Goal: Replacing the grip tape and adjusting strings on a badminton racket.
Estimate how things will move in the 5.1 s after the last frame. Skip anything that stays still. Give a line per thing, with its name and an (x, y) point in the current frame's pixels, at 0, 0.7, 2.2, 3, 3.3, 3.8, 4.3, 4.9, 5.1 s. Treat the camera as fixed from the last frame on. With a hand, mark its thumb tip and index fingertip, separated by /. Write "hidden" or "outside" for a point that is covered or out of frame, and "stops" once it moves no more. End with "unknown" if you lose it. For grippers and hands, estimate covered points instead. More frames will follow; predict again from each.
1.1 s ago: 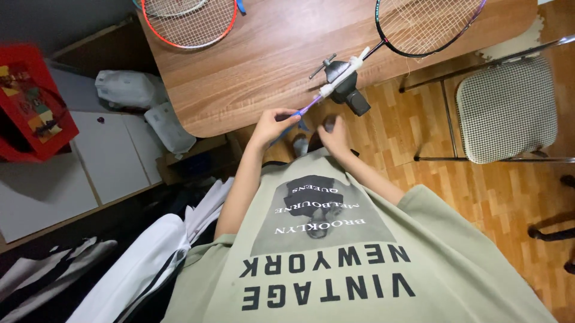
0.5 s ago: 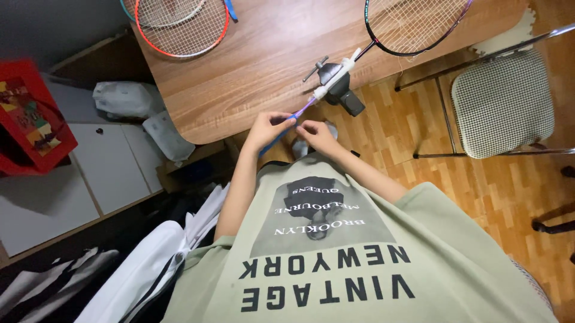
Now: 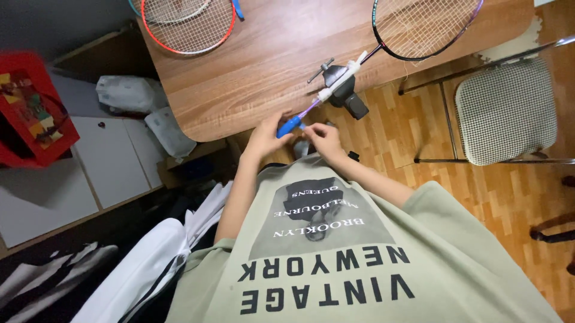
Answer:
blue grip tape: (296, 125) (288, 100) (295, 114) (293, 118) (292, 120) (290, 121) (290, 121) (282, 113) (280, 110)
left hand: (291, 137)/(291, 112) (294, 116)/(289, 114) (294, 112)/(292, 110) (296, 116)/(295, 109) (295, 115)/(295, 109) (292, 116)/(291, 110) (292, 117)/(291, 111) (295, 116)/(290, 107) (296, 108)/(287, 110)
right hand: (304, 129)/(303, 135) (319, 90)/(308, 94) (300, 110)/(297, 113) (300, 125)/(302, 124) (304, 133)/(299, 133) (304, 131)/(302, 130) (308, 133)/(303, 131) (291, 102)/(290, 100) (291, 105)/(292, 102)

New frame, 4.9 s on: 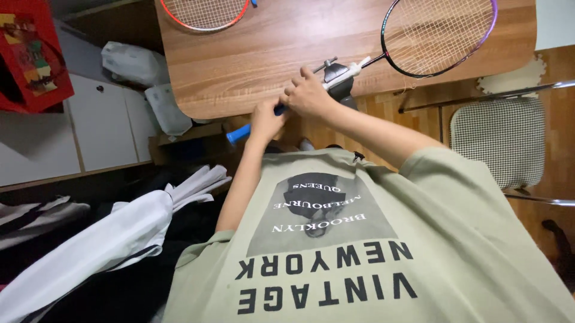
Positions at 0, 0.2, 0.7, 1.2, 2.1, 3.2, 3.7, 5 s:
right hand: (289, 100)/(290, 98) (290, 103)/(291, 101) (295, 113)/(297, 109) (293, 123)/(294, 94) (291, 111)/(285, 108) (299, 111)/(299, 110) (298, 111)/(299, 112) unknown

